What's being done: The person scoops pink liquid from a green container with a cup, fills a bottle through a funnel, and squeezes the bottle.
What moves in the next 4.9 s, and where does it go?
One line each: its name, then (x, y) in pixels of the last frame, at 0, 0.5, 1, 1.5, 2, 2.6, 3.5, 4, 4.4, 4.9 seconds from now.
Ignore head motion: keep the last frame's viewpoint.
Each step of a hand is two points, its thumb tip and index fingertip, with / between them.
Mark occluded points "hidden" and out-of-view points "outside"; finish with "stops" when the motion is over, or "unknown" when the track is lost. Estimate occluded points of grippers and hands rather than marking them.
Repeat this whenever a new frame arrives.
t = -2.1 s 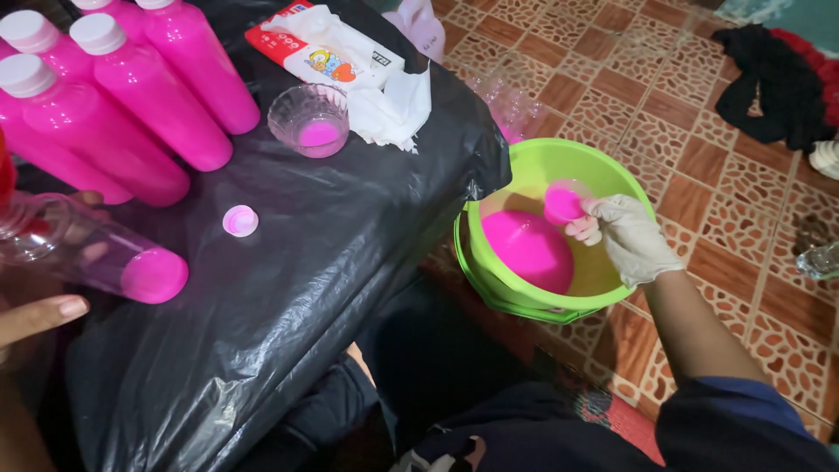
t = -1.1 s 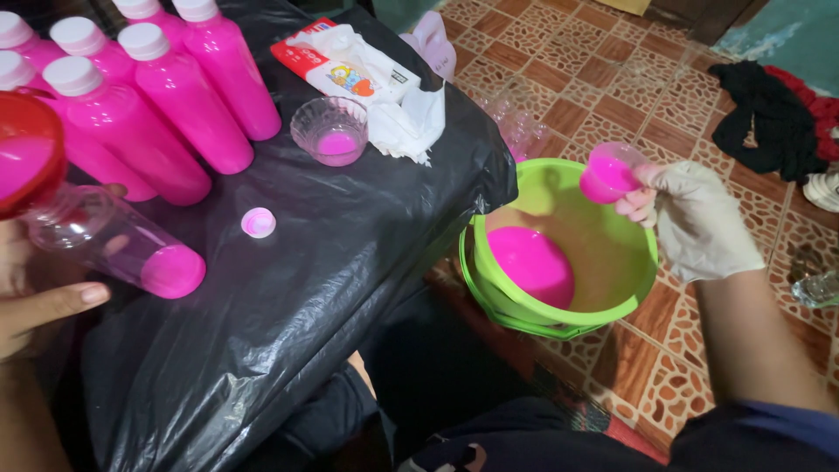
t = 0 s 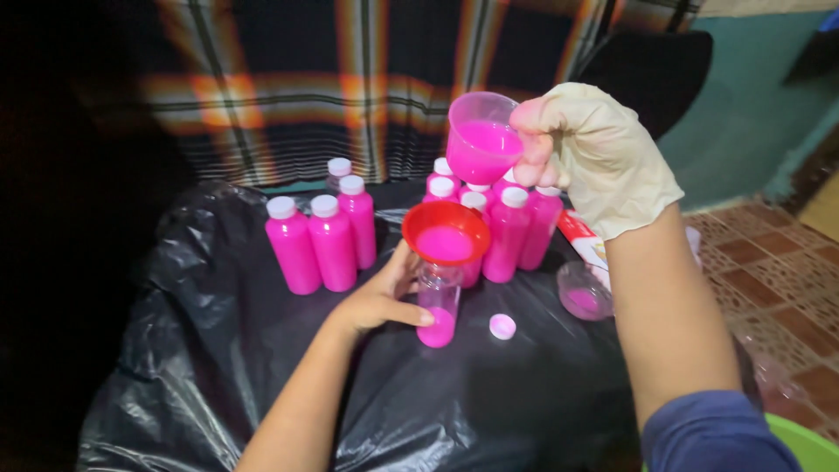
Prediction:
small clear plastic cup: (485, 138) (462, 151) (464, 161) stops
left hand: (431, 320)/(431, 224) (435, 320)/(440, 239) (447, 326)/(453, 273) (446, 317)/(452, 279) (444, 318)/(454, 277) (446, 322)/(451, 276) stops
right hand: (527, 125)/(537, 144) (495, 143)/(509, 158) (509, 153)/(527, 165) (505, 151)/(526, 165) (508, 147)/(520, 171) (507, 143)/(517, 159) (504, 146)/(510, 163) (504, 149)/(507, 169) (503, 151)/(504, 172) (494, 143)/(500, 170)

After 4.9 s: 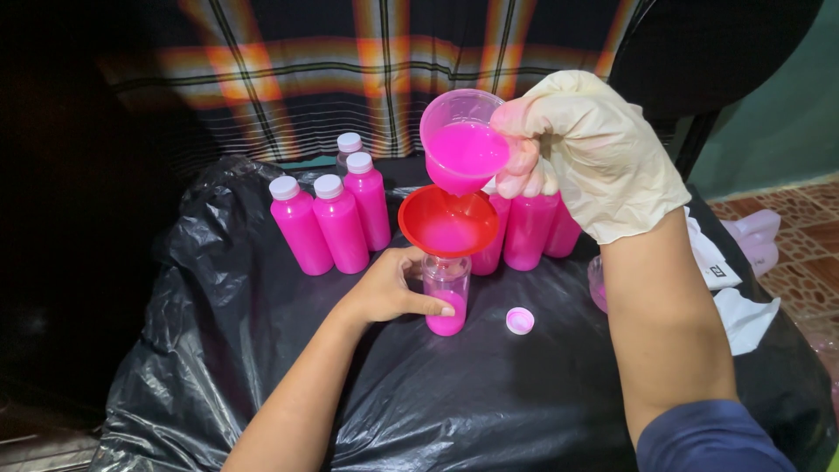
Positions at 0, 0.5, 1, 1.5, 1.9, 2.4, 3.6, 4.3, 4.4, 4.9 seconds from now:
right hand: (504, 118)/(510, 153) (513, 124)/(507, 154) (522, 130)/(503, 150) (499, 129)/(501, 159) (510, 146)/(493, 171) (479, 134)/(484, 167) (477, 134)/(484, 166) (482, 136)/(485, 168) stops

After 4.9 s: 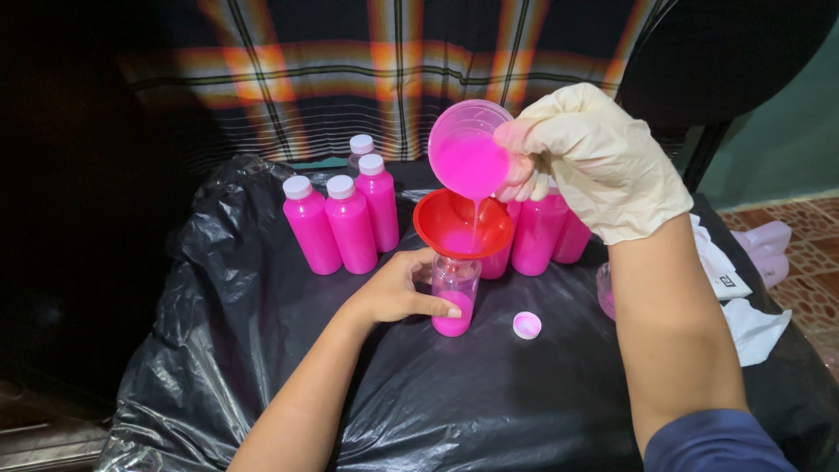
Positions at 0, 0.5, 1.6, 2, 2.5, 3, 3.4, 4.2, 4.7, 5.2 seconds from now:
left hand: (461, 317)/(469, 265) (458, 305)/(469, 248) (460, 269)/(430, 235) (462, 270)/(423, 228) (465, 301)/(401, 190) (467, 323)/(469, 272) stops
right hand: (501, 141)/(500, 171) (518, 148)/(499, 168) (510, 143)/(495, 169) (504, 147)/(495, 170) (503, 144)/(495, 173) (507, 144)/(496, 170) (509, 147)/(501, 170) (506, 143)/(504, 172) (515, 152)/(501, 174) (526, 159)/(499, 171)

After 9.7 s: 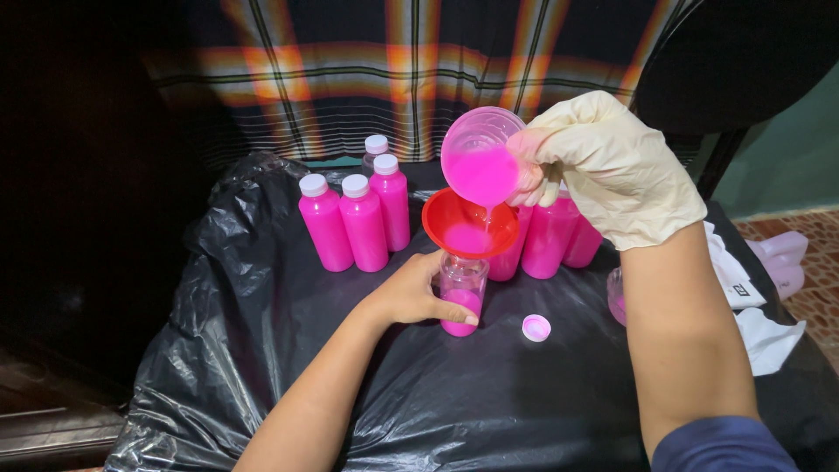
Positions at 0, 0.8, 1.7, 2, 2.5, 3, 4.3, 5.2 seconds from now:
right hand: (527, 166)/(512, 175) (533, 163)/(512, 169) (529, 167)/(513, 175) (519, 160)/(510, 173) (532, 168)/(515, 175) (513, 158)/(501, 176) (529, 158)/(507, 162) (511, 147)/(512, 167)

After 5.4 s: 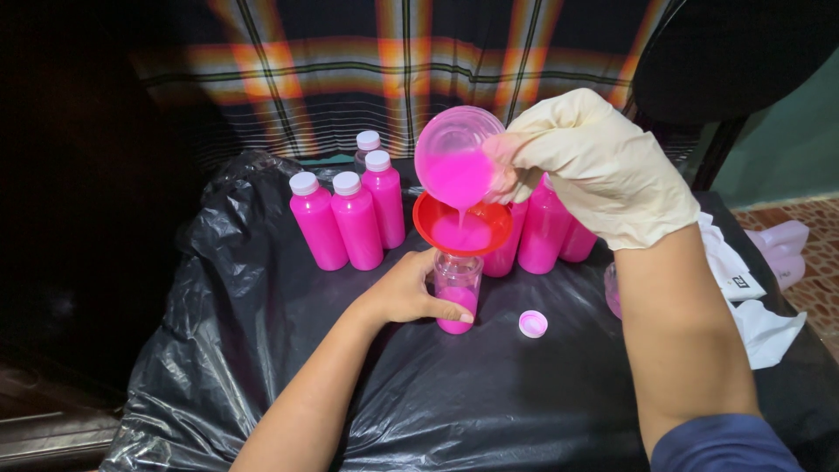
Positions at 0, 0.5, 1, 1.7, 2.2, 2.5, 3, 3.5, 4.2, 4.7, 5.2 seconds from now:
right hand: (509, 159)/(486, 158) (517, 155)/(495, 160) (527, 150)/(501, 149) (523, 153)/(499, 151) (509, 150)/(495, 147) (517, 152)/(495, 148) (515, 152)/(493, 146) (523, 151)/(502, 151) (529, 160)/(502, 157) (505, 145)/(493, 145) (522, 151)/(507, 145)

